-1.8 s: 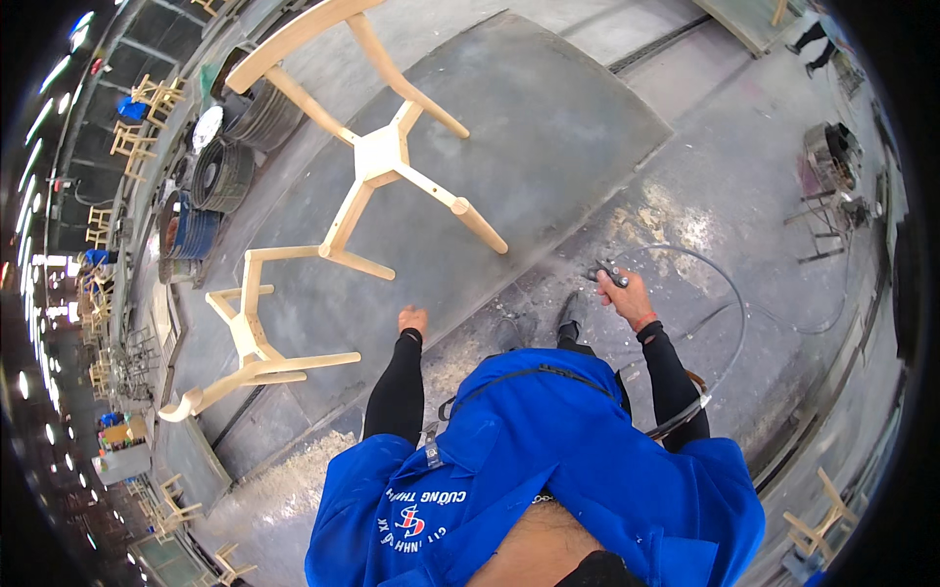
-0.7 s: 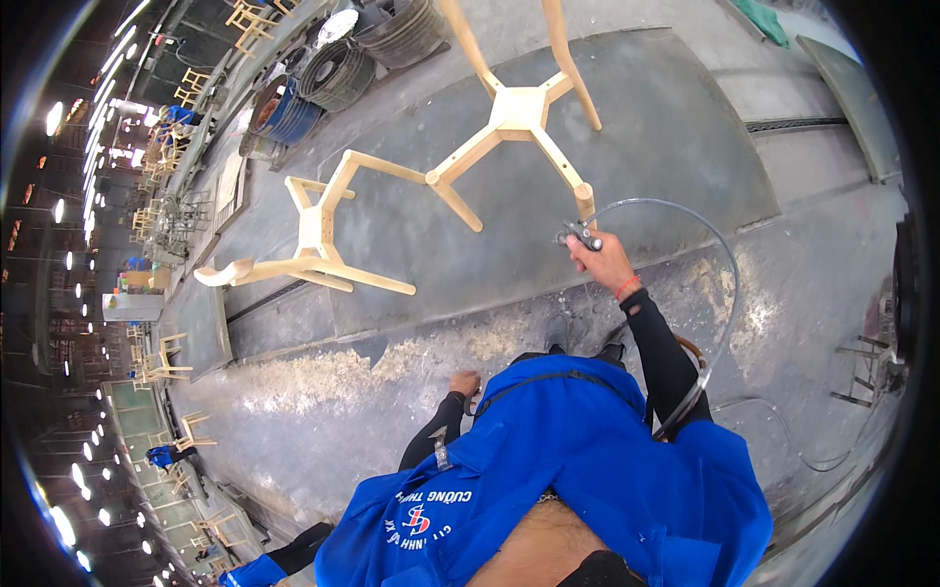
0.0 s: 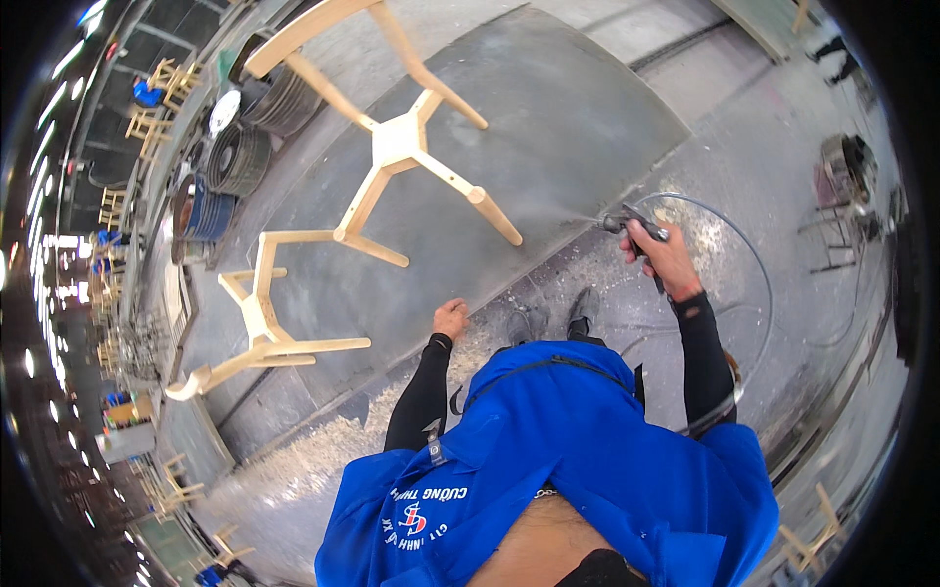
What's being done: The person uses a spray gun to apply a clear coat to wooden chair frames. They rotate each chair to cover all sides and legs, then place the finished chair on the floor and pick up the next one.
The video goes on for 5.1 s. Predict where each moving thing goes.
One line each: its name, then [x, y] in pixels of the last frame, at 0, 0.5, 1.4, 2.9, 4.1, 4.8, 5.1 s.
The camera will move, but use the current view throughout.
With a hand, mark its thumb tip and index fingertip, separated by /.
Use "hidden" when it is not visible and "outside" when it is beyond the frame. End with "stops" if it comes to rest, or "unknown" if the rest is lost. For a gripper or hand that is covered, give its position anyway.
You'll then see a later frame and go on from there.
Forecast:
light wooden chair frame: [398, 141] [400, 139] [418, 158] [381, 137] [397, 122] stops
metal spray gun with hose: [634, 225] [664, 249] [704, 205] [655, 239] [583, 244] [506, 210] [512, 182]
left hand: [464, 306]/[462, 300] [485, 199]/[468, 200] [491, 242]/[476, 237] [342, 219]/[338, 221] [343, 219]/[337, 228] [350, 218]/[345, 224] [351, 210]/[347, 218]
right hand: [632, 224]/[627, 233] [661, 252]/[653, 260] [710, 224]/[696, 193] [664, 262]/[652, 224] [575, 251]/[568, 243] [493, 213]/[496, 224] [507, 189]/[501, 183]

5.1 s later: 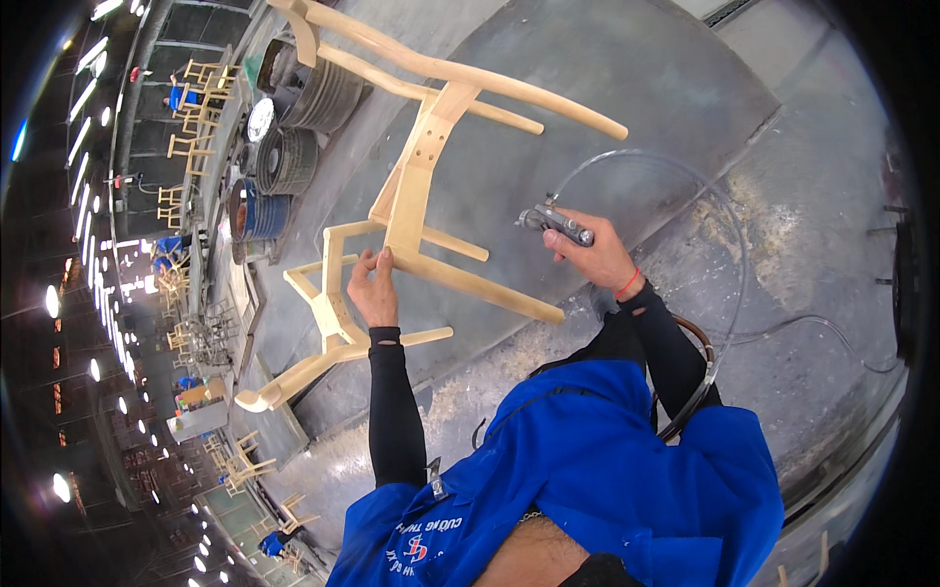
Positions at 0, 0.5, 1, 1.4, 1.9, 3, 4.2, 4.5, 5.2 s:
light wooden chair frame: [429, 141] [431, 131] [437, 135] [445, 143] [449, 143] [536, 161] [506, 131] [467, 129] [476, 107]
metal spray gun with hose: [555, 222] [622, 198] [628, 184] [587, 130] [801, 282] hidden [793, 523] [839, 434] [791, 407]
left hand: [385, 252]/[384, 255] [388, 242]/[388, 245] [434, 249]/[428, 248] [464, 258]/[459, 256] [480, 261]/[477, 258] [562, 301]/[534, 264] [477, 258]/[476, 244] [383, 215]/[378, 201] [356, 191]/[361, 192]
right hand: [548, 234]/[543, 219] [609, 202]/[622, 180] [622, 203]/[620, 174] [586, 156]/[581, 117] [798, 392]/[819, 220] unknown

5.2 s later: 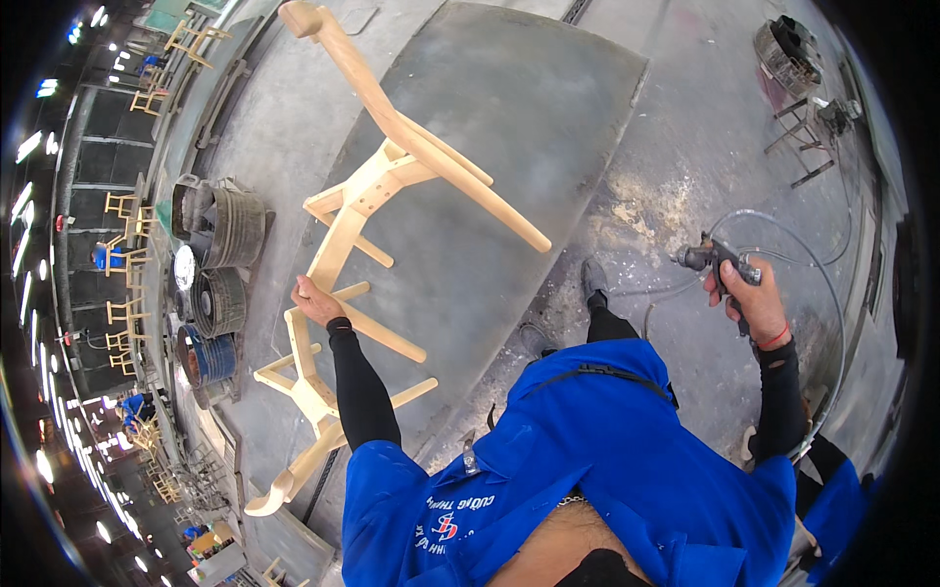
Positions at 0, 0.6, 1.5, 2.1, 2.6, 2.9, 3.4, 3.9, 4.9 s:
light wooden chair frame: [376, 179] [374, 183] [376, 191] [384, 176] [394, 157] [398, 147] [408, 137] [406, 138] [409, 129]
metal spray gun with hose: [717, 260] [620, 161] [612, 93] [708, 130] [727, 232] [745, 222] [663, 246] [645, 279] [541, 234]
left hand: [300, 276]/[304, 279] [301, 275]/[292, 290] [313, 281]/[308, 301] [316, 269]/[317, 284] [321, 252]/[308, 267] [327, 238]/[322, 246] [334, 229]/[330, 229] [304, 227]/[327, 222] [338, 210]/[328, 209]
right hand: [723, 259]/[714, 275] [617, 162]/[605, 165] [616, 91]/[601, 102] [731, 128]/[694, 120] [733, 230]/[721, 237] [759, 232]/[738, 209] [671, 266]/[657, 230] [659, 297]/[637, 257] [533, 244]/[529, 238]

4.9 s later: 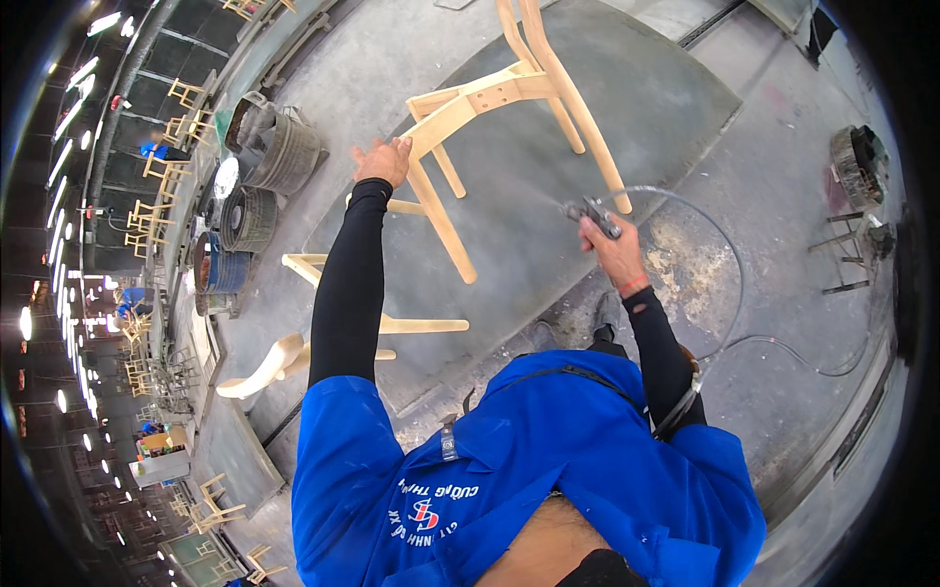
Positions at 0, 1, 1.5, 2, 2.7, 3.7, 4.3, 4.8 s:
light wooden chair frame: [495, 91] [493, 91] [495, 89] [495, 88] [499, 87] [549, 129] [548, 88] [609, 70]
metal spray gun with hose: [592, 216] [526, 219] [578, 220] [668, 304] [788, 349] [790, 339] [773, 301] [727, 277]
left hand: [406, 141]/[395, 140] [408, 139]/[398, 138] [412, 136]/[404, 133] [408, 131]/[400, 132] [414, 138]/[405, 134] [465, 185]/[446, 171] [458, 95]/[464, 93] [592, 22]/[566, 4]
right hand: [583, 221]/[580, 216] [516, 226]/[526, 207] [571, 234]/[582, 204] [652, 320]/[672, 287] [784, 379]/[797, 329] [785, 349]/[787, 322] [779, 316]/[772, 286] [721, 273]/[717, 288]

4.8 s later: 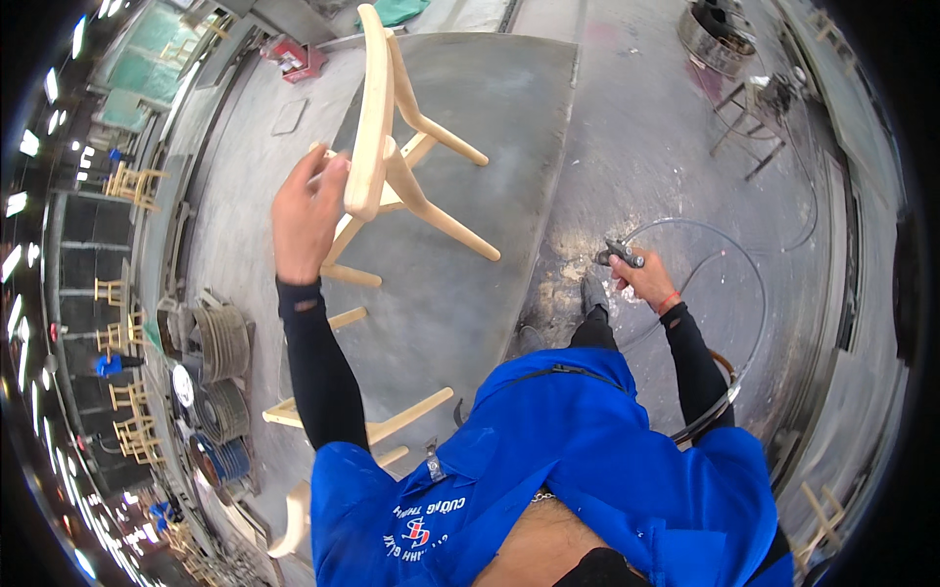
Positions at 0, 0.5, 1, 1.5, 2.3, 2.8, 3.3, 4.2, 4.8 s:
light wooden chair frame: [385, 183] [427, 158] [449, 131] [403, 131] [399, 123] [396, 120] [396, 115] [399, 98] [413, 87]
metal spray gun with hose: [620, 257] [647, 224] [681, 192] [720, 130] [738, 230] [701, 254] [681, 276] [679, 194] [674, 163]
left hand: [339, 161]/[322, 144] [403, 194]/[370, 179] [342, 129]/[299, 131] [225, 76]/[219, 81] [213, 64]/[218, 69] [194, 68]/[220, 66] [194, 59]/[194, 59] [188, 55]/[178, 64] [196, 49]/[191, 59]
right hand: [611, 258]/[616, 272] [645, 227]/[641, 233] [678, 193]/[668, 192] [747, 145]/[706, 115] [742, 232]/[730, 235] [712, 264]/[690, 243] [683, 287]/[670, 271] [712, 226]/[673, 178] [685, 177]/[665, 154]

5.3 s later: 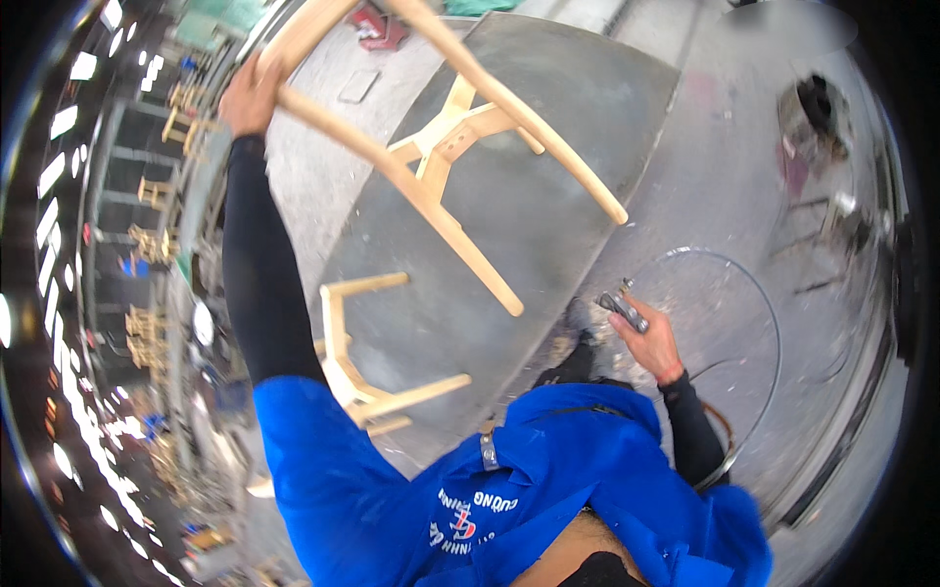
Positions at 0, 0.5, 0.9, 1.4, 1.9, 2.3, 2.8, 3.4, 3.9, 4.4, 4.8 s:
light wooden chair frame: [445, 138] [449, 114] [448, 111] [454, 110] [455, 115] [432, 135] [426, 134] [430, 116] [448, 89] [449, 77] [490, 27]
metal spray gun with hose: [621, 308] [538, 215] [622, 265] [659, 142] [649, 128] [683, 92] [703, 75] [805, 160] [791, 123] [788, 123] [772, 139]
left hand: [278, 64]/[257, 53] [272, 45]/[251, 38] [280, 38]/[249, 38] [266, 38]/[257, 51] [264, 47]/[252, 70] [229, 87]/[217, 106] [223, 103]/[213, 124] [233, 77]/[218, 101] [260, 52]/[245, 72] [261, 46]/[259, 56] outside
right hand: [609, 317]/[618, 295] [531, 222]/[535, 211] [616, 264]/[623, 256] [649, 137]/[645, 143] [641, 125]/[642, 125] [689, 91]/[670, 91] [716, 72]/[694, 74] [817, 153]/[796, 164] [832, 137]/[779, 115] [828, 138]/[779, 114] [789, 141]/[764, 131]

